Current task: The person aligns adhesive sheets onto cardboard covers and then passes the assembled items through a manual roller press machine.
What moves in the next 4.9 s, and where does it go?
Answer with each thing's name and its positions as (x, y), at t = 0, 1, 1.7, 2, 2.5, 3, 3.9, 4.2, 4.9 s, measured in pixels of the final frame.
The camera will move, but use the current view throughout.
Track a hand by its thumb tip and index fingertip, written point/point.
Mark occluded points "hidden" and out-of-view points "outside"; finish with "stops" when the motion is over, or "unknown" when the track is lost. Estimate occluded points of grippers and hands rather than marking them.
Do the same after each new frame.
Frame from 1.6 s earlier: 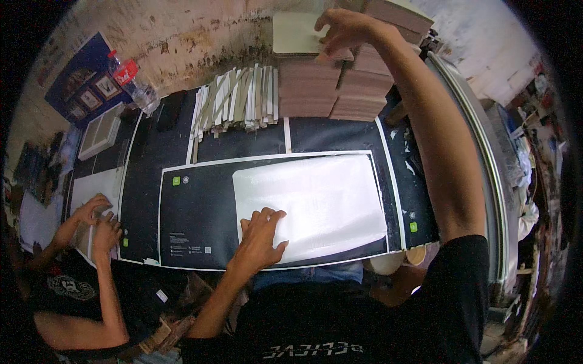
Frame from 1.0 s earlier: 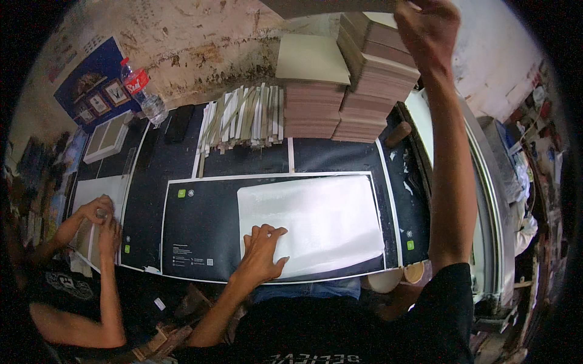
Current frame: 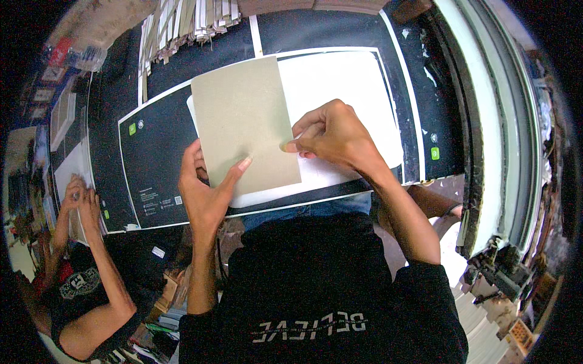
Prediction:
left hand: (244, 163)/(207, 141) (251, 171)/(206, 145) (254, 174)/(207, 145) (226, 139)/(181, 120) (200, 77)/(194, 93) (227, 90)/(219, 62) (221, 87)/(214, 57) (256, 109)/(260, 82) (293, 129)/(287, 107)
right hand: (292, 146)/(299, 136) (296, 148)/(300, 136) (297, 150)/(304, 145) (297, 150)/(308, 147) (299, 148)/(307, 143) (291, 151)/(301, 131) (340, 92)/(332, 53) (345, 80)/(336, 47) (344, 149)/(339, 120)

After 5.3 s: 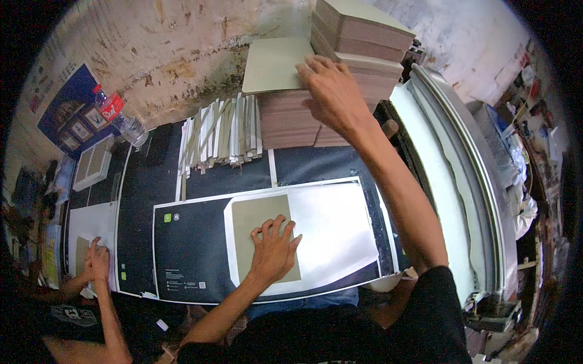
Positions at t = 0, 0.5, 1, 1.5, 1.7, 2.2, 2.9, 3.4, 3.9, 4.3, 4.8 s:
grey cardboard cover panel: (279, 64) (276, 64) (268, 68) (275, 38) outside (320, 178) (331, 228) stops
left hand: (297, 241)/(292, 225) (293, 232)/(285, 218) (266, 118)/(237, 102) (265, 88)/(241, 76) (270, 86)/(251, 72) (301, 207)/(285, 178) (315, 270)/(299, 225) (314, 270)/(300, 224) (316, 272)/(303, 215) stops
right hand: (311, 80)/(302, 64) (304, 90)/(303, 84) (284, 95)/(282, 57) (293, 55)/(277, 39) (336, 8)/outside (363, 198)/(368, 179) (358, 243)/(364, 227) (358, 244)/(364, 229) (361, 246)/(366, 231) stops

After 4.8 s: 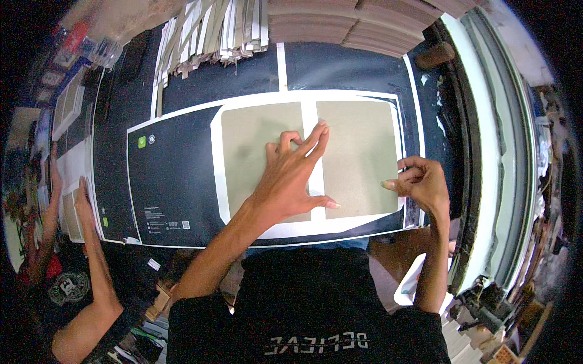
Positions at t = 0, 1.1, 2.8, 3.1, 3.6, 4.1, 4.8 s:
white adhesive cover sheet: (312, 161) (271, 174) (269, 171) stops
grey cardboard cover panel: (263, 162) (227, 175) (227, 181) stops
grey cardboard cover panel: (359, 158) (318, 162) (314, 163) stops
narrow white spine strip: hidden hidden hidden (190, 40) (278, 139) (267, 171) (266, 170)
left hand: (331, 211)/(327, 132) (285, 207)/(281, 142) (276, 166)/(270, 128) (187, 47)/(181, 50) (274, 197)/(278, 189) (257, 155)/(250, 131) (274, 177)/(263, 129)
right hand: (387, 184)/(398, 171) (355, 178)/(369, 166) (323, 205)/(309, 123) (320, 203)/(305, 123) (289, 186)/(291, 176) (281, 199)/(284, 204) (280, 201)/(282, 204)

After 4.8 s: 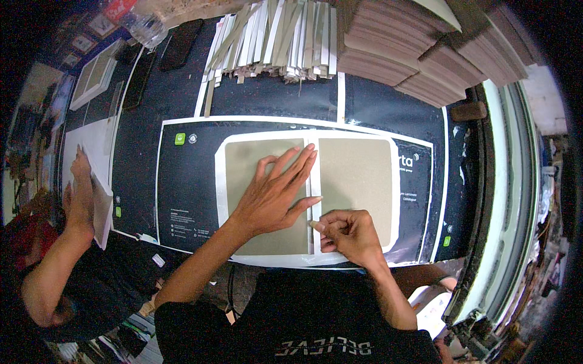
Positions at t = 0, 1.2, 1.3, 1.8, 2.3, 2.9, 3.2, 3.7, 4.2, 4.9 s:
white adhesive cover sheet: (312, 196) (312, 196) (312, 196) (312, 196) (312, 196) (312, 196) (312, 196) (303, 199) stops
grey cardboard cover panel: (356, 189) (356, 189) (356, 189) (356, 189) (356, 189) (356, 189) (356, 189) (345, 191) stops
narrow white spine strip: (312, 196) (313, 199) (314, 198) (313, 197) (314, 196) (314, 196) (314, 196) (305, 199) stops
right hand: (317, 225)/(316, 228) (323, 224)/(336, 225) (321, 230)/(336, 226) (317, 234)/(334, 226) (317, 244)/(335, 222) (326, 235)/(337, 222) (331, 197)/(333, 189) (248, 138)/(248, 128) (245, 136)/(249, 133) (247, 134)/(245, 127)

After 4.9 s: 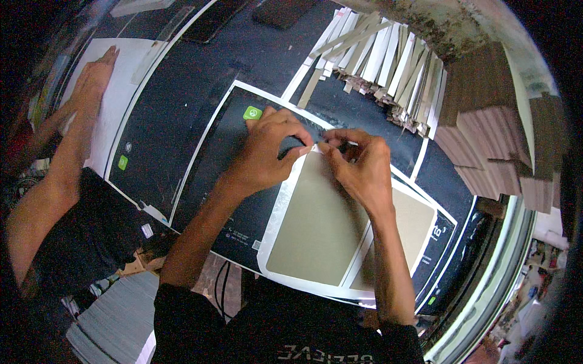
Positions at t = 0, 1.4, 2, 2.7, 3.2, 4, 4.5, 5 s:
grey cardboard cover panel: (398, 244) (394, 245) (398, 245) (392, 253) (390, 253) (389, 255) (389, 254) (392, 251)
left hand: (304, 152)/(306, 143) (301, 173)/(302, 138) (305, 177)/(319, 140) (307, 183)/(277, 122) (309, 184)/(279, 122) (303, 183)/(276, 121) stops
right hand: (332, 148)/(329, 137) (324, 193)/(323, 180) (334, 201)/(327, 171) (322, 167)/(292, 116) (324, 172)/(293, 130) (309, 179)/(284, 125) (315, 176)/(287, 132) (337, 188)/(319, 147)

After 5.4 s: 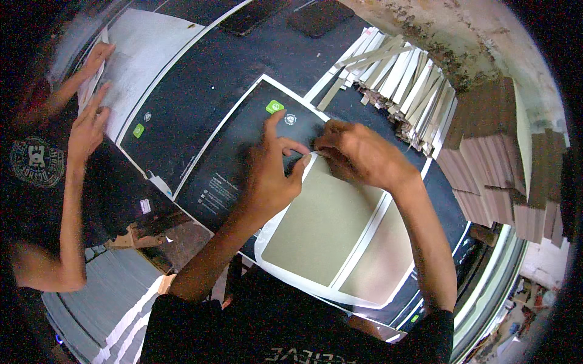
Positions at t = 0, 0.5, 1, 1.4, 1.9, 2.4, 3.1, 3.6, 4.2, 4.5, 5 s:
white adhesive cover sheet: (363, 241) (363, 240) (363, 240) (362, 240) (362, 239) (362, 244) (355, 239) (353, 238) (349, 236) stops
narrow white spine strip: (363, 241) (363, 240) (363, 240) (362, 240) (362, 239) (362, 244) (363, 223) (353, 238) (349, 236) stops
left hand: (300, 160)/(287, 119) (303, 160)/(286, 114) (311, 176)/(292, 116) (307, 172)/(287, 115) (313, 174)/(293, 116) (315, 179)/(294, 116) (302, 189)/(319, 143) (396, 216)/(410, 195) (408, 217)/(418, 202) (417, 217)/(426, 204) (418, 214)/(429, 197)
right hand: (331, 157)/(320, 146) (337, 150)/(323, 143) (327, 151)/(320, 144) (329, 148)/(323, 141) (330, 150)/(320, 146) (343, 174)/(326, 153) (302, 247)/(331, 184) (420, 230)/(438, 219) (414, 230)/(423, 220) (424, 222)/(422, 216) (425, 224)/(424, 218)

